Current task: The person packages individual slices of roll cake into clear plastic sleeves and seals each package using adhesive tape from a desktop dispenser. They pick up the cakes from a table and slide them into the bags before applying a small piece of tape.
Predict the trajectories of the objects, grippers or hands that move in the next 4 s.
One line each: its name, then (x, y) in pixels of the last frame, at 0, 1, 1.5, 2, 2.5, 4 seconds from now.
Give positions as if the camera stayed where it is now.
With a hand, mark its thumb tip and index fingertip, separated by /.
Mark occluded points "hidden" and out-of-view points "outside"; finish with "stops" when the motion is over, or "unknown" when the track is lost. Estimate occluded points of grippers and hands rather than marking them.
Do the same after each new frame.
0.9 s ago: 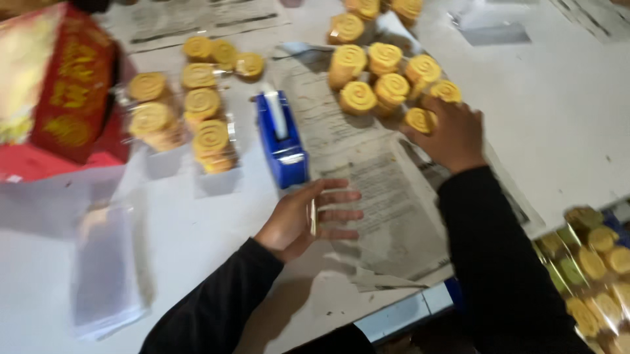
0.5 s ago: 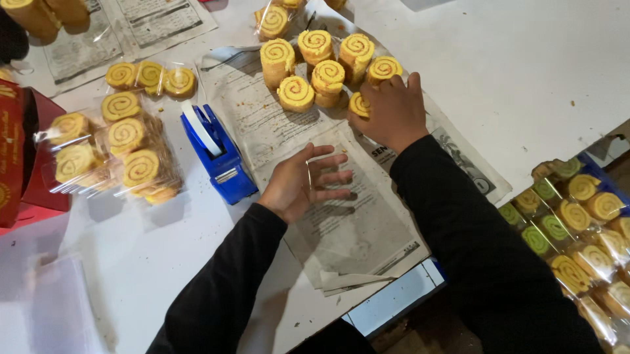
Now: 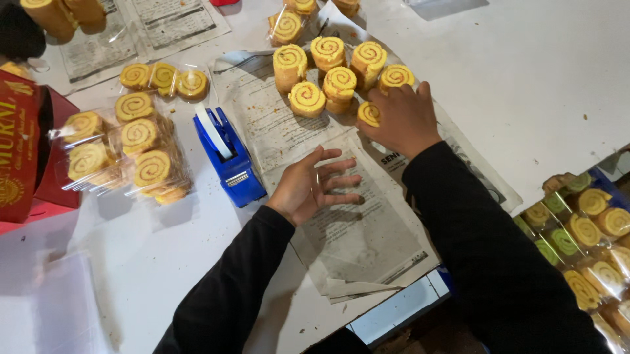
yellow spiral roll cake slice: (371, 114) (358, 144) (206, 264) (142, 263) (150, 263) (152, 257)
left hand: (320, 148)/(341, 155) (306, 151)/(339, 161) (179, 223)/(225, 225) (125, 247)/(163, 227) (145, 268)/(161, 228) (153, 258)/(164, 236)
right hand: (358, 119)/(374, 105) (345, 160)/(351, 123) (205, 287)/(186, 252) (147, 288)/(93, 250) (166, 281)/(123, 242) (154, 280)/(124, 242)

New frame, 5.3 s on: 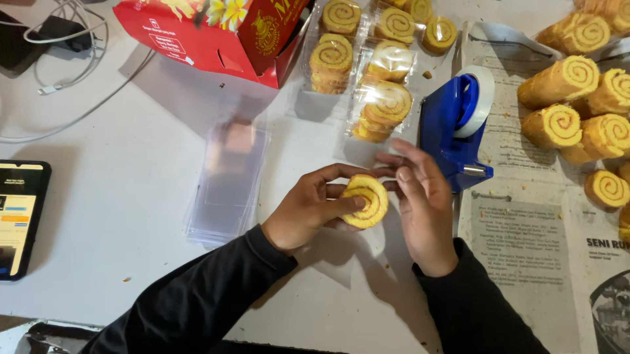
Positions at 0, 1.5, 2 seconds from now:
right hand: (401, 171)/(397, 144) (392, 170)/(394, 152) (372, 182)/(366, 173)

